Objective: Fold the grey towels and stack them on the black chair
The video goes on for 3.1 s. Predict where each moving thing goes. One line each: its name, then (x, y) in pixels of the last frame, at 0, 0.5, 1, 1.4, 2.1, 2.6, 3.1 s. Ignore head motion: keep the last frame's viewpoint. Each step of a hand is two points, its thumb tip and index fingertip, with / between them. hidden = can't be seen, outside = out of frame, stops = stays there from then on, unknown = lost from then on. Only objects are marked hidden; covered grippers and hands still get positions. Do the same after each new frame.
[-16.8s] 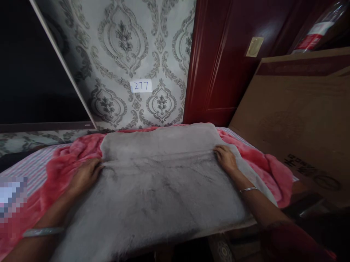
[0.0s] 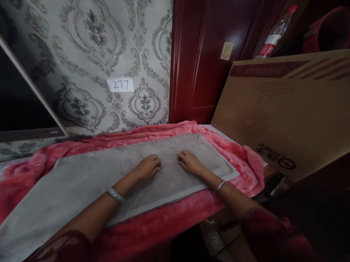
grey towel: (134, 178) (132, 170) (133, 167) (131, 168) (134, 167) (135, 162) (133, 172)
left hand: (158, 166)/(157, 162) (169, 159)/(170, 151) (169, 160)/(169, 152) (169, 160)/(170, 152) (172, 159)/(170, 149) (175, 161)/(175, 152) (189, 179)/(191, 167)
right hand: (179, 162)/(178, 161) (201, 137)/(200, 140) (199, 126)/(199, 129) (199, 131)/(196, 128) (212, 149)/(209, 143) (227, 160)/(227, 161) (230, 164)/(230, 165)

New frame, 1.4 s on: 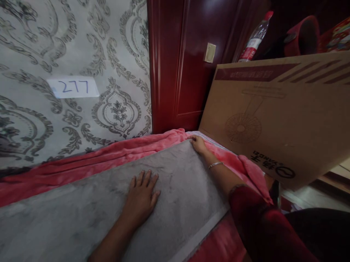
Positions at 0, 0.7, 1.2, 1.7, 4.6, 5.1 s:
grey towel: (101, 210) (105, 210) (104, 205) (101, 223) (150, 211) (152, 213)
left hand: (157, 190)/(157, 176) (161, 188)/(157, 172) (166, 193)/(164, 177) (187, 220)/(187, 197) outside unknown
right hand: (190, 142)/(186, 139) (207, 164)/(203, 157) (229, 178)/(228, 179) (232, 184)/(231, 184) unknown

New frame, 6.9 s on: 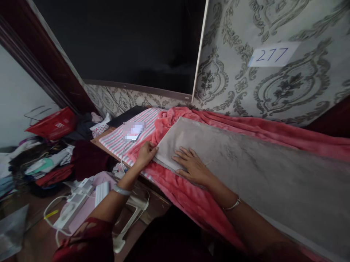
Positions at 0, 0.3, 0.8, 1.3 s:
left hand: (159, 148)/(154, 149) (161, 150)/(155, 153) (158, 152)/(151, 155) (157, 151)/(151, 155)
right hand: (176, 171)/(171, 159) (174, 173)/(172, 162) (178, 173)/(174, 165) (183, 173)/(181, 171)

